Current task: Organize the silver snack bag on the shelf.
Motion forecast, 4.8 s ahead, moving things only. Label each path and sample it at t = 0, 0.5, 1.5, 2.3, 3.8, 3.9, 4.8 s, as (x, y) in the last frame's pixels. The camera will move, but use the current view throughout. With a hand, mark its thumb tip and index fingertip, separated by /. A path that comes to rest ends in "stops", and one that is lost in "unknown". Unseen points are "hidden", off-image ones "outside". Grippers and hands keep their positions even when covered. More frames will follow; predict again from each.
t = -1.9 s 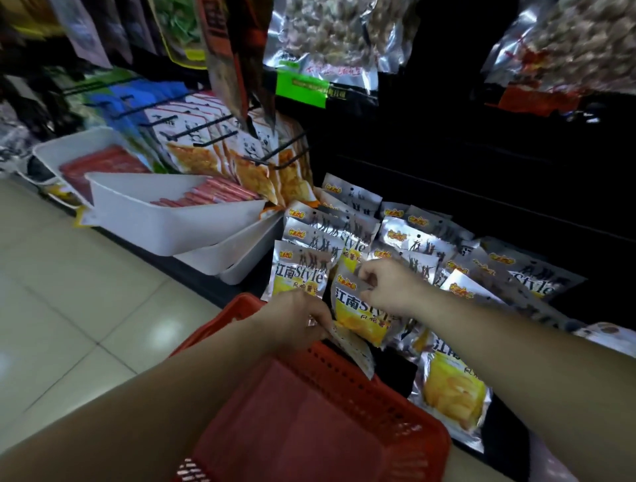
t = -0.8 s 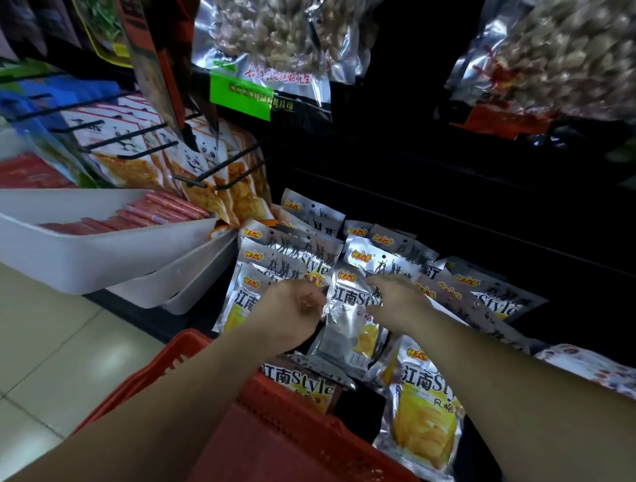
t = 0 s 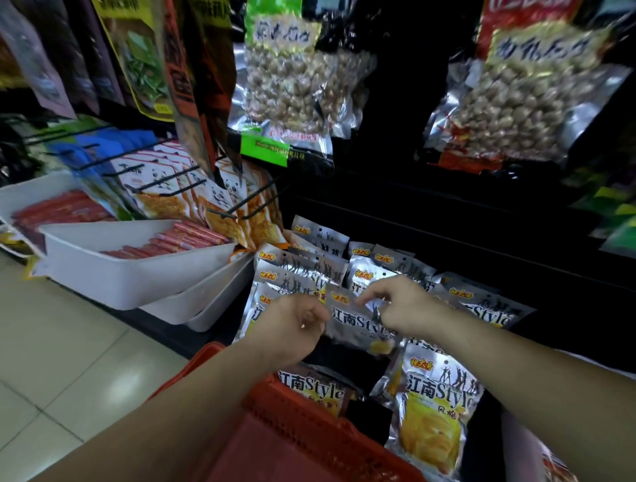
silver and yellow snack bag: (356, 333) (327, 366) (369, 364) (340, 384) (313, 478) stops
silver and yellow snack bag: (372, 278) hidden hidden hidden (372, 306) (370, 305) (371, 294)
left hand: (320, 319)/(329, 321) (314, 339)/(307, 331) (279, 325)/(287, 299) (273, 369)/(257, 311) (327, 333)/(341, 321) (333, 323)/(348, 312) (326, 303)/(340, 299)
right hand: (390, 314)/(354, 310) (395, 322)/(404, 309) (385, 331)/(451, 338) (365, 341)/(390, 350) (367, 324)/(370, 310) (369, 305)/(377, 280) (393, 270)/(385, 260)

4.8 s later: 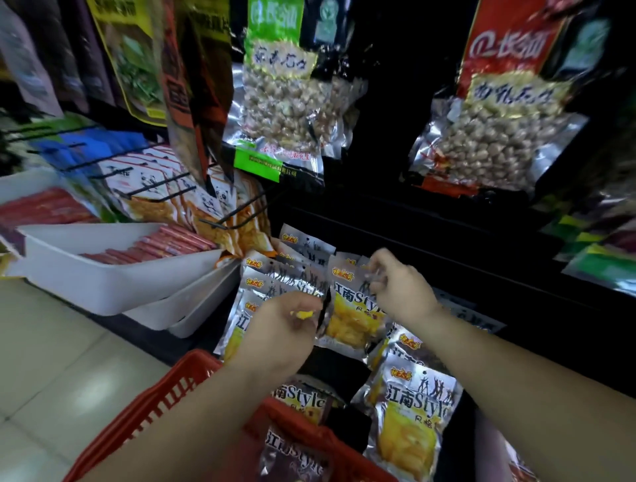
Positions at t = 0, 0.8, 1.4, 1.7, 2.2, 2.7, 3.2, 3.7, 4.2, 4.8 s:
silver and yellow snack bag: (355, 306) (397, 365) (372, 340) (359, 305) (353, 309) (349, 335) (335, 380) (341, 321) (368, 382) (331, 375)
left hand: (312, 315)/(326, 312) (379, 320)/(375, 283) (350, 363)/(321, 282) (353, 367)/(303, 271) (336, 363)/(313, 288) (372, 399)/(389, 390) (317, 341)/(304, 280) (328, 384)/(312, 297) (342, 446)/(403, 402) (302, 323)/(277, 309)
right hand: (377, 283)/(370, 274) (414, 337)/(424, 300) (395, 317)/(446, 250) (386, 359)/(395, 280) (375, 377)/(386, 296) (382, 344)/(385, 289) (362, 366)/(374, 293) (375, 412)/(381, 295) (350, 356)/(357, 294) (362, 362)/(413, 264)

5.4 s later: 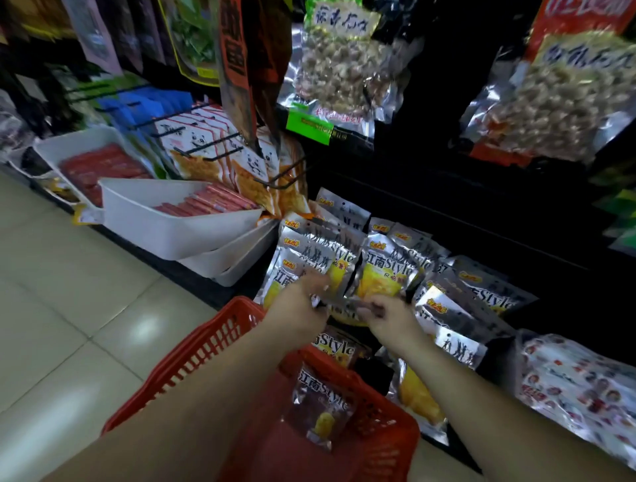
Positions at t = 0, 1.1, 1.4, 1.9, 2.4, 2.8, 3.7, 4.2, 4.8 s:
silver and yellow snack bag: (348, 306) (349, 328) stops
silver and yellow snack bag: (383, 271) (376, 273) (390, 254) (371, 322) (400, 324) (405, 297) (382, 275) (422, 297) (416, 312)
left hand: (322, 307)/(334, 281) (335, 264)/(345, 253) (346, 257)/(357, 248) (359, 262)/(345, 251) (373, 299)/(361, 245) (370, 306)/(366, 242) (368, 325)/(386, 264) (390, 279)/(389, 253) (385, 275)/(392, 242)
right hand: (359, 308)/(359, 315) (408, 259)/(403, 249) (420, 251)/(405, 244) (432, 250)/(445, 226) (403, 295)/(408, 257) (415, 289)/(428, 243) (399, 301)/(408, 247) (423, 284)/(434, 229) (427, 286)/(431, 258)

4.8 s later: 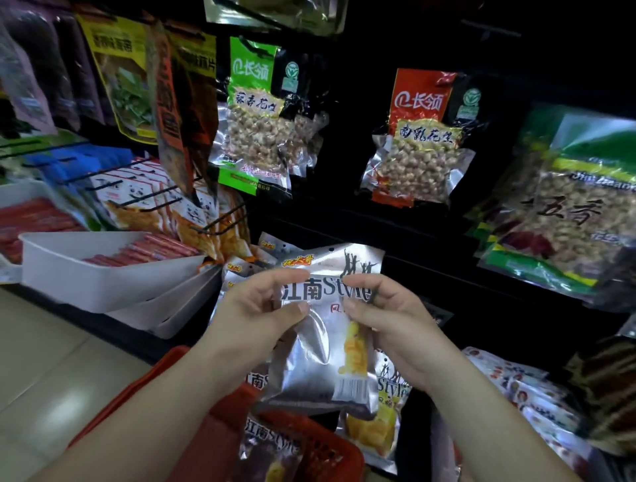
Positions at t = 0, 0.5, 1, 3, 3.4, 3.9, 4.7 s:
silver and yellow snack bag: (326, 330) (320, 298) (324, 311) (298, 335) (310, 320) (308, 314) (304, 352)
left hand: (305, 303)/(307, 274) (306, 321)/(296, 263) (306, 350)/(310, 290) (271, 321)/(279, 316) (291, 295)/(297, 286) (288, 301)/(295, 284) (280, 315)/(297, 303)
right hand: (339, 308)/(343, 284) (335, 334)/(348, 270) (345, 296)/(358, 276) (300, 331)/(305, 339) (342, 291)/(343, 283) (311, 295)/(323, 297) (309, 313)/(314, 319)

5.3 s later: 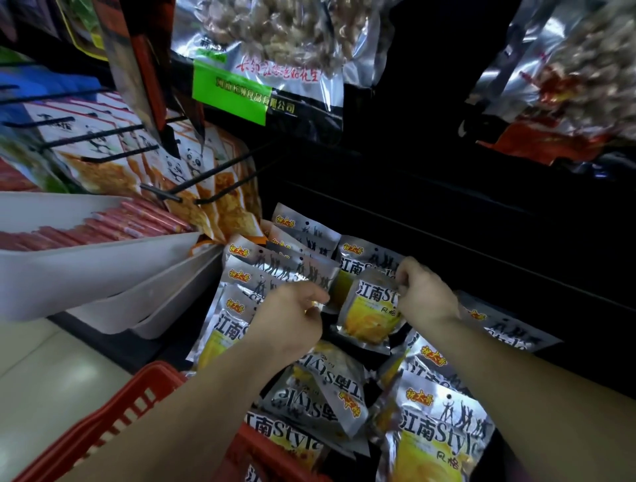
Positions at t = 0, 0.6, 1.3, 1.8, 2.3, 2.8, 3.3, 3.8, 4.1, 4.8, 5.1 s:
silver and yellow snack bag: (373, 306) hidden hidden hidden hidden hidden hidden hidden hidden outside outside
left hand: (308, 306)/(329, 297) (347, 349)/(345, 331) (383, 471)/(357, 329) outside/(363, 364) outside/(278, 286) unknown
right hand: (408, 288)/(401, 279) (481, 301)/(472, 323) (482, 481)/(455, 361) (497, 431)/(475, 278) outside/(430, 341) (448, 386)/(440, 305) (463, 442)/(448, 328) (438, 432)/(444, 282) outside/(446, 295) (453, 403)/(430, 302) (472, 366)/(527, 318)

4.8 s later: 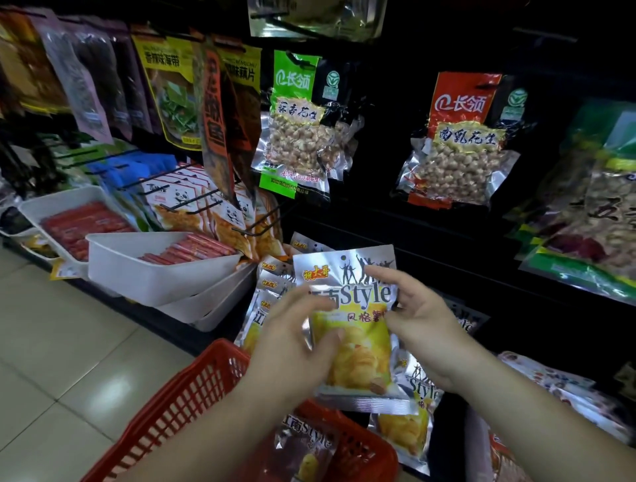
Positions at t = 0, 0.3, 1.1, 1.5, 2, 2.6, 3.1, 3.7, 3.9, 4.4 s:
silver and yellow snack bag: (350, 328) (348, 318) (349, 300) (338, 325) (338, 327) (338, 327) hidden hidden hidden hidden
silver and yellow snack bag: hidden hidden (356, 272) (356, 272) (345, 278) (356, 272) (339, 320) (334, 324) (357, 309) (362, 297)
left hand: (340, 328)/(338, 308) (326, 312)/(324, 299) (316, 300)/(332, 291) (321, 306)/(325, 290) (311, 292)/(315, 279) (328, 289)/(333, 281) (331, 295)/(334, 281) (331, 306)/(314, 258) (328, 300)/(294, 249) (334, 306)/(290, 242)
right hand: (383, 320)/(365, 272) (376, 292)/(390, 272) (363, 289)/(362, 294) (336, 323)/(339, 322) (352, 278)/(355, 259) (388, 277)/(367, 265) (377, 278)/(382, 261) (364, 304)/(378, 246) (377, 290)/(428, 223) (382, 312)/(388, 265)

